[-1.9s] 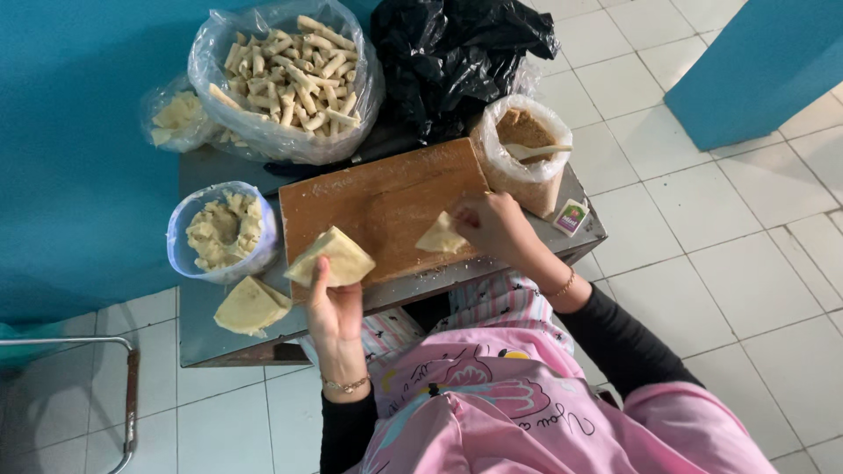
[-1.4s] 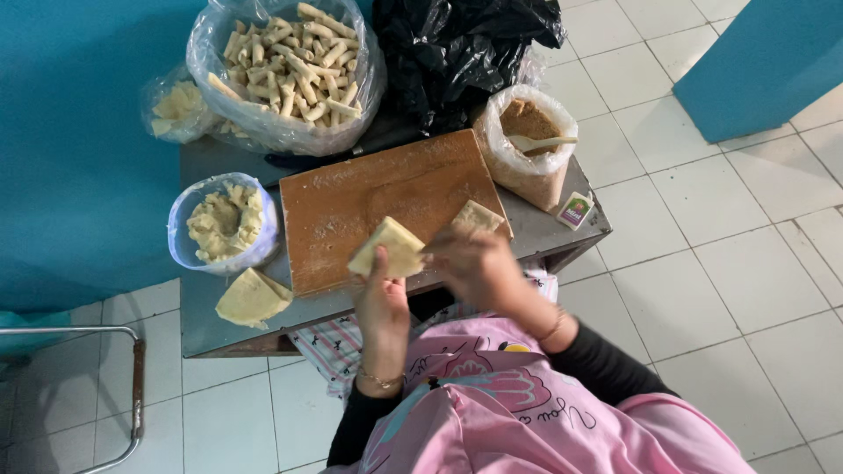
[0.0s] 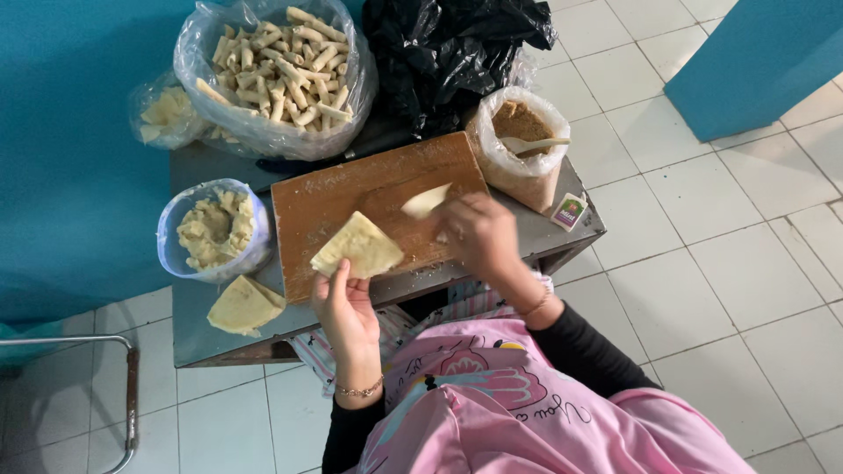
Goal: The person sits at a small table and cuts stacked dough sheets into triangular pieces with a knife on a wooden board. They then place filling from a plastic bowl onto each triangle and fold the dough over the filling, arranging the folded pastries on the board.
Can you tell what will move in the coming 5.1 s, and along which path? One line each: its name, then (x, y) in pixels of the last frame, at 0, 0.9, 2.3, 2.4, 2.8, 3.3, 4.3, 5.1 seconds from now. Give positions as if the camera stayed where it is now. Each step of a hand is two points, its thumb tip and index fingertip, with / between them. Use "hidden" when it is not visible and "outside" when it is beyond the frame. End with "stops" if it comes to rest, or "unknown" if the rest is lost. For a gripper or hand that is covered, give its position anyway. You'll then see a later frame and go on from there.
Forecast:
stack of triangular dough sheets: (357, 248) (383, 243) (389, 258) (390, 261) (392, 271) (397, 265) (406, 255) (402, 263)
thin triangular dough sheet: (427, 201) (414, 225) stops
left hand: (343, 265)/(339, 257) (373, 274)/(369, 257) (394, 271)/(385, 267) (395, 272)/(386, 269) (389, 274)/(382, 273) (394, 275)/(387, 273) (407, 280)/(399, 278) (397, 280)/(377, 282)
right hand: (447, 225)/(443, 224) (394, 267)/(399, 242) (401, 264)/(403, 256) (401, 264)/(404, 256) (411, 258)/(413, 251) (407, 268)/(414, 260) (412, 260)/(426, 240) (429, 262)/(432, 251)

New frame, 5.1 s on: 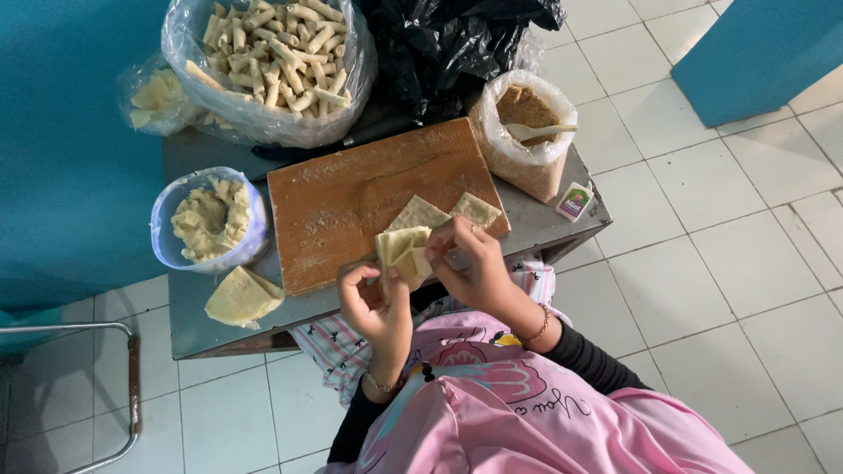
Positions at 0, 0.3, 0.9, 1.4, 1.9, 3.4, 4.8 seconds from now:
stack of triangular dough sheets: (403, 253) (404, 258) (398, 254) (401, 259) (412, 260) (318, 257) (344, 239)
thin triangular dough sheet: hidden hidden hidden (424, 271) (434, 290) (365, 245) hidden
left hand: (398, 271)/(378, 272) (411, 274)/(397, 278) (384, 272)/(373, 281) (390, 272)/(377, 278) (387, 264)/(373, 264) (301, 270)/(279, 272) (343, 272)/(336, 271)
right hand: (431, 252)/(434, 241) (415, 264)/(431, 242) (443, 261)/(426, 251) (454, 268)/(426, 258) (469, 305)/(447, 296) (358, 229)/(349, 207) (370, 270)/(363, 249)

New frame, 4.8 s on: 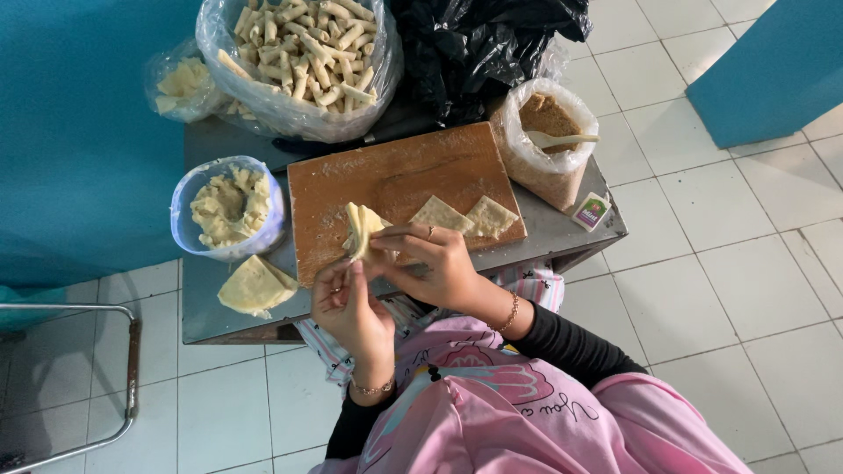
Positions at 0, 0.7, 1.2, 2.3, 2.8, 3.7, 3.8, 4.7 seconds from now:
stack of triangular dough sheets: (362, 232) (370, 235) (371, 240) (308, 254) (263, 278) (241, 284) stops
thin triangular dough sheet: hidden hidden hidden (424, 192) (406, 203) (393, 243) (385, 240) (394, 249)
left hand: (356, 265)/(349, 264) (372, 264)/(342, 249) (381, 263)/(343, 249) (284, 275)/(249, 269) (241, 289)/(204, 279) (399, 258)/(381, 247) (390, 260)/(376, 252) (382, 269)/(381, 262)
right hand: (385, 265)/(379, 243) (385, 258)/(382, 239) (386, 256)/(387, 244) (447, 171)/(435, 175) (418, 183)/(410, 183) (400, 233)/(390, 229) (398, 252)/(386, 231) (407, 258)/(394, 208)

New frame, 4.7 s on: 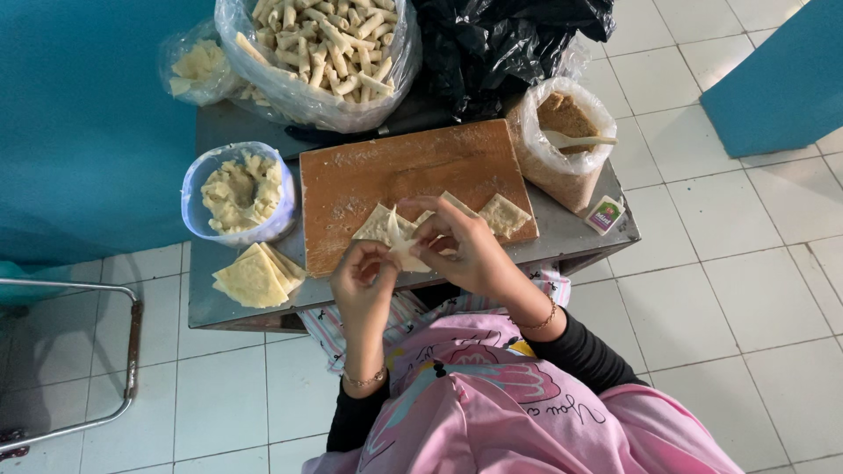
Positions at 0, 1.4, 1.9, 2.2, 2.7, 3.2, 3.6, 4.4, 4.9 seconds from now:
thin triangular dough sheet: (404, 244) (454, 242) (464, 240) (461, 247) (462, 252) (406, 264) (344, 207) (346, 230) (346, 230)
small torn dough piece: hidden (377, 255) (380, 243) (308, 219) hidden hidden hidden hidden hidden
left hand: (391, 264)/(389, 257) (373, 249)/(361, 234) (370, 254)/(358, 244) (295, 220)/(296, 218) (188, 68)/(169, 10) (385, 289)/(382, 246) (310, 214)/(309, 208) (286, 264)/(284, 254) (265, 280)/(231, 274)
right hand: (417, 253)/(406, 202) (484, 245)/(455, 211) (479, 243)/(457, 216) (470, 246)/(449, 226) (463, 255)/(444, 233) (414, 256)/(380, 243) (359, 207)/(347, 185) (379, 236)/(375, 215) (404, 232)/(385, 201)

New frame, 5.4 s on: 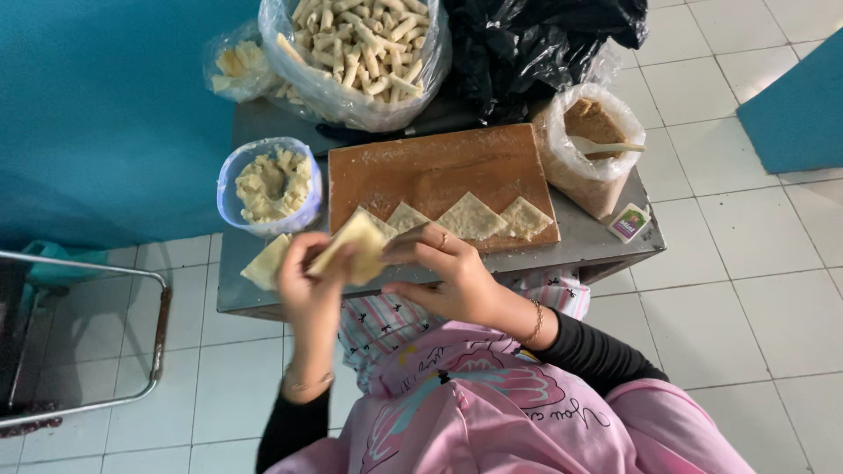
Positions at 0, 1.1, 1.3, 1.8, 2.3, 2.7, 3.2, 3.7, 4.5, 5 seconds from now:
stack of triangular dough sheets: (352, 249) (445, 237) (450, 240) (447, 243) (446, 228) (472, 221) (469, 225) (466, 227) (469, 235) (480, 233)
thin triangular dough sheet: hidden hidden (450, 244) (514, 185) (505, 160) (516, 166) stops
left hand: (348, 247)/(334, 244) (438, 268)/(415, 230) (424, 260)/(411, 233) (415, 250)/(402, 221) (410, 242)/(394, 222) (422, 248)/(414, 238) (428, 254)/(424, 245) (432, 256)/(419, 246) (435, 263)/(430, 258) (451, 271)/(449, 256)
right hand: (395, 290)/(391, 258) (441, 262)/(433, 248) (460, 235)/(453, 233) (545, 163)/(530, 161) (510, 181)/(507, 178) (440, 265)/(442, 233) (453, 260)/(447, 245) (453, 268)/(451, 250) (462, 246)/(462, 236) (450, 263)/(455, 239)

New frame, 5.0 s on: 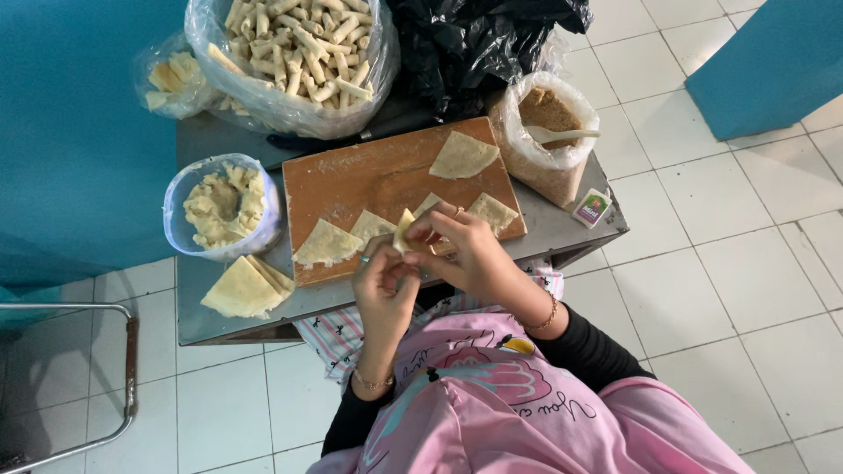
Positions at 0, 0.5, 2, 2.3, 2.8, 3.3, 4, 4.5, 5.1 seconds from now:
stack of triangular dough sheets: (404, 234) (408, 240) (415, 244) (413, 255) (410, 257) (422, 268) (422, 269) (414, 265) (413, 267)
left hand: (415, 269)/(411, 254) (424, 264)/(408, 251) (410, 261)/(403, 258) (392, 256)/(386, 261) (413, 265)/(401, 269) (427, 271)/(408, 253) (422, 262)/(415, 251) (417, 263)/(416, 261) (387, 261)/(385, 271)
right hand: (410, 262)/(412, 237) (421, 265)/(417, 251) (425, 252)/(438, 244) (439, 241)/(443, 238) (417, 254)/(432, 243) (431, 269)/(444, 258) (436, 255)/(433, 248) (432, 259)/(433, 249) (448, 244)/(455, 250)

